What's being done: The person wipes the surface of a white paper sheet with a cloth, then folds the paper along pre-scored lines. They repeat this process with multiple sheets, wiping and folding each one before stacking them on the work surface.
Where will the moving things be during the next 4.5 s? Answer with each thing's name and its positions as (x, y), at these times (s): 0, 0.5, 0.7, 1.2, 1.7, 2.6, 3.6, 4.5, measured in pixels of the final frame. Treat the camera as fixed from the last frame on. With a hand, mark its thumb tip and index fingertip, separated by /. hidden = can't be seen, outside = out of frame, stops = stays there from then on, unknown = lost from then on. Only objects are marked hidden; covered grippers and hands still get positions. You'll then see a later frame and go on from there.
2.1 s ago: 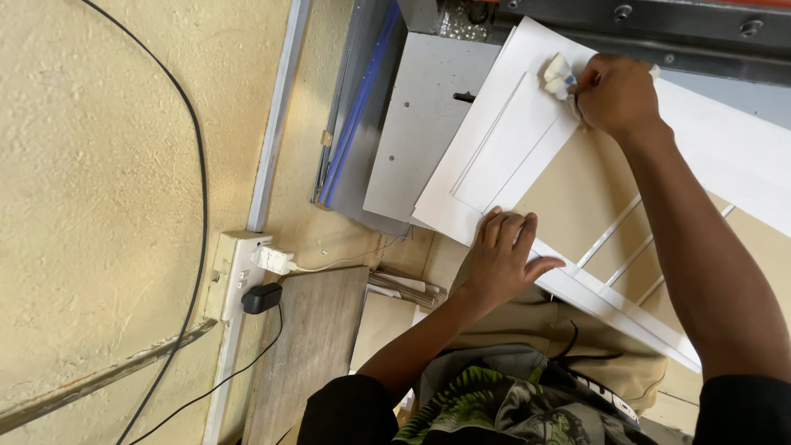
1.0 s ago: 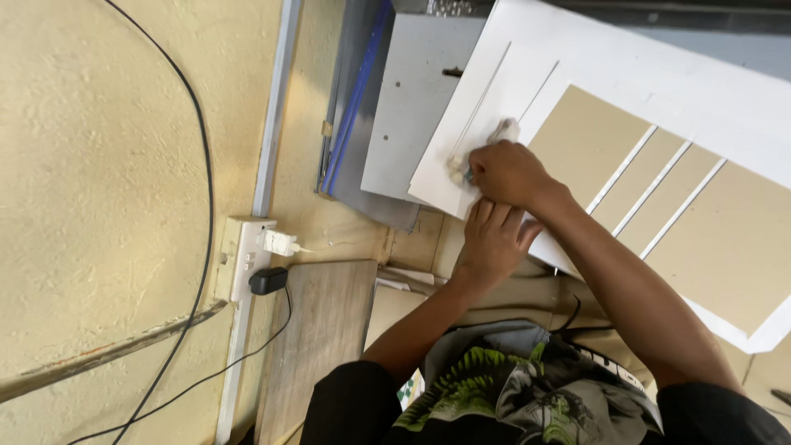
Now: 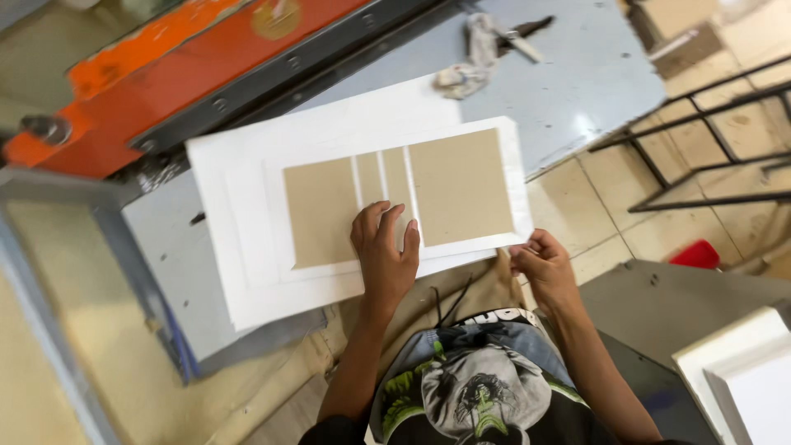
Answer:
white-edged cardboard book cover: (398, 198) (404, 202) (390, 223) (387, 230) (371, 245) (363, 244) (364, 250) (358, 249)
left hand: (412, 227)/(401, 210) (511, 124)/(511, 107) (502, 157)/(504, 158) (492, 179)/(490, 186) (470, 172)/(469, 186) (431, 141)/(432, 150) (483, 277)/(490, 282) (477, 285)/(482, 289)
right hand: (514, 251)/(520, 238) (509, 268)/(522, 245) (521, 239)/(540, 200) (509, 181)/(508, 186) (477, 198)/(474, 174) (489, 185)/(473, 192) (483, 285)/(493, 247) (482, 290)/(487, 263)

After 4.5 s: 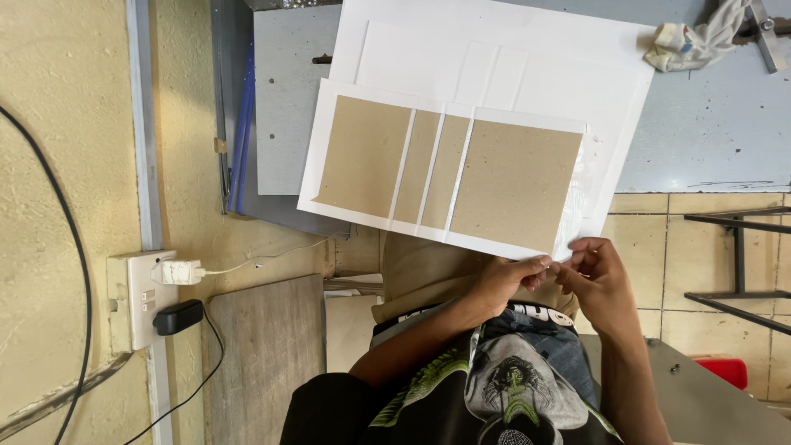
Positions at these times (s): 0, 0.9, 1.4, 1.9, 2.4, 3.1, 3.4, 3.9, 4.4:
crumpled white cloth: (698, 40) (698, 40) (698, 40) (698, 40) (698, 40) outside outside outside outside
white-edged cardboard book cover: (445, 173) (452, 164) (517, 140) (480, 160) (490, 166) (492, 162) (489, 163) (483, 158) (484, 152)
left hand: (549, 263)/(549, 270) (595, 90)/(599, 53) outside (451, 64)/(451, 34) (519, 80)/(514, 30) (519, 73)/(519, 60) (519, 82)/(500, 44) (476, 80)/(453, 43) (442, 73)/(448, 65)
right hand: (556, 268)/(574, 245) (573, 237)/(573, 243) (669, 84)/(664, 119) (575, 45)/(564, 50) (527, 68)/(551, 42) (645, 36)/(634, 20) (525, 52)/(519, 46) (488, 48)/(497, 44) (548, 57)/(537, 52)

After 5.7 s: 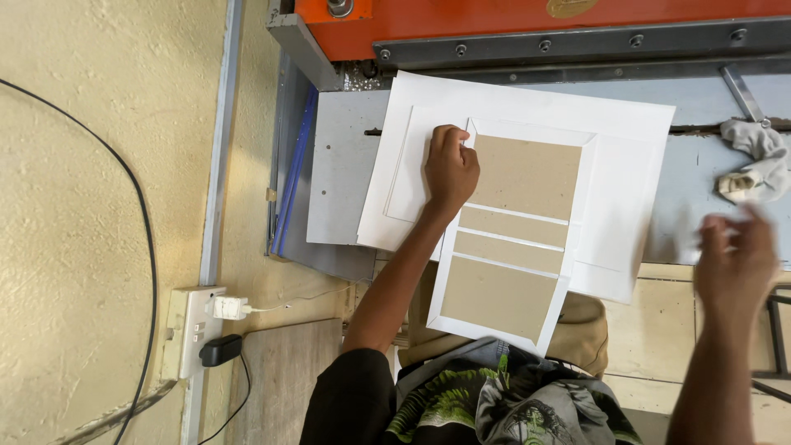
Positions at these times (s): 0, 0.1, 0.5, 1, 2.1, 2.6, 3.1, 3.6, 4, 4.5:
white-edged cardboard book cover: (514, 232) (512, 233) (515, 246) (494, 236) (521, 203) (550, 199) (544, 197) (554, 202) (556, 198) (527, 194)
stack of white book covers: (513, 183) (513, 183) (513, 183) (513, 183) (519, 208) (549, 177) (542, 183) (553, 182) (553, 185) (521, 179)
left hand: (460, 152)/(467, 143) (460, 151)/(464, 138) (466, 179)/(456, 169) (424, 241)/(426, 223) (413, 144)/(395, 168) (382, 184)/(394, 173) (397, 181)/(399, 174) (544, 189)/(521, 167) (565, 193)/(544, 166) (361, 173)/(371, 165)
right hand: (707, 219)/(714, 220) (625, 266)/(611, 272) (543, 325)/(539, 339) (573, 282)/(579, 290) (631, 229)/(641, 252) (708, 225)/(730, 202) (704, 211)/(722, 198) (699, 206)/(723, 194) (683, 216)/(691, 197) (692, 215)/(687, 195)

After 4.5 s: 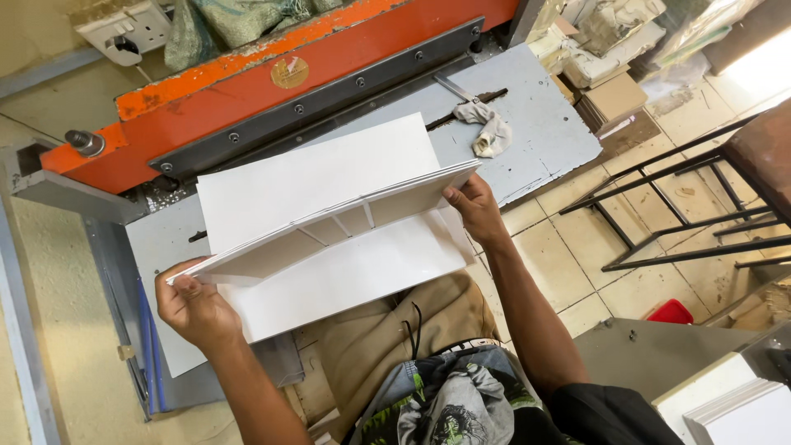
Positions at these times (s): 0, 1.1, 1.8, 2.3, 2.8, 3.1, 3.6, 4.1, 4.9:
white-edged cardboard book cover: (334, 226) (342, 216) (354, 252) (359, 255) (333, 184) (333, 194) (336, 212) (334, 229) (337, 226)
stack of white book covers: (331, 216) (336, 202) (352, 254) (357, 256) (328, 182) (322, 184) (326, 204) (324, 220) (325, 216)
left hand: (177, 284)/(192, 270) (238, 301)/(241, 286) (247, 312)/(259, 327) (263, 351)/(254, 331) (233, 303)/(228, 281) (241, 301)/(232, 273) (212, 286)/(205, 268) (181, 291)/(191, 278) (294, 218)/(309, 218)
right hand: (445, 184)/(438, 171) (447, 192)/(446, 195) (442, 217)/(452, 237) (453, 243)/(453, 232) (451, 199)/(461, 178) (447, 185)/(450, 182) (451, 184)/(454, 160) (457, 176)/(463, 156) (346, 198)/(327, 184)

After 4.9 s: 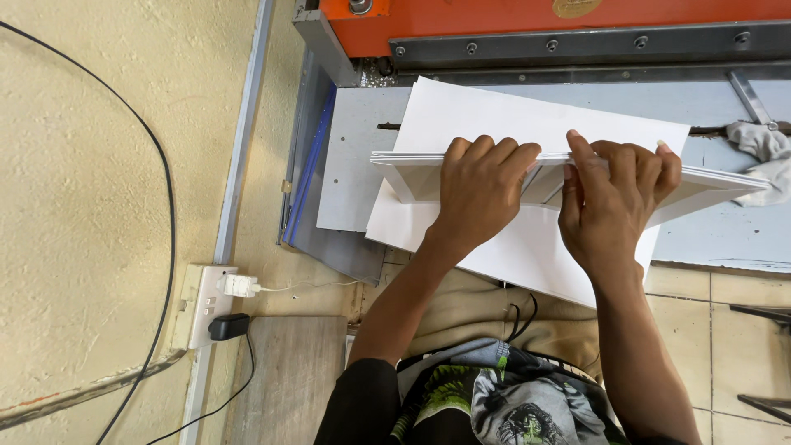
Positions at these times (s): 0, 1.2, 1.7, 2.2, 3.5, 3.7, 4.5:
white-edged cardboard book cover: (550, 183) (544, 222) (539, 200) (526, 209) (500, 190) (503, 188) (523, 162)
stack of white book covers: (550, 167) (543, 218) (538, 193) (526, 209) (500, 195) (503, 193) (522, 148)
large white paper sheets: (529, 188) (529, 188) (529, 188) (523, 186) (504, 179) stops
left hand: (514, 153)/(528, 161) (385, 216)/(389, 196) (396, 193)/(404, 188) (430, 150)/(419, 169) (395, 165)/(386, 190) (395, 170)/(389, 192) (396, 186)/(392, 162)
right hand: (578, 161)/(569, 136) (714, 243)/(729, 208) (672, 236)/(673, 229) (645, 242)/(641, 245) (616, 193)/(619, 193) (618, 187)/(626, 194) (638, 185)/(659, 160)

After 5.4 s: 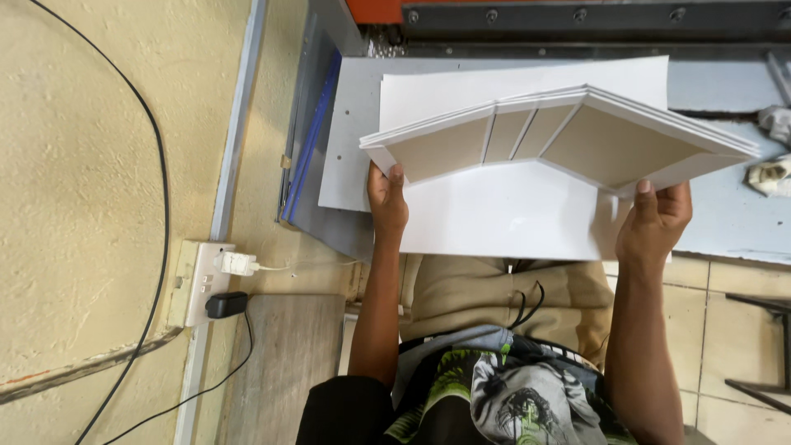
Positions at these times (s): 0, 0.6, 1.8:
white-edged cardboard book cover: (531, 132) (531, 128) (552, 136)
stack of white book covers: (531, 117) (530, 113) (553, 118)
left hand: (398, 168)/(399, 154) (397, 167)/(393, 144) (547, 111)/(535, 106)
right hand: (645, 182)/(655, 159) (641, 175)/(670, 150) (750, 104)/(748, 107)

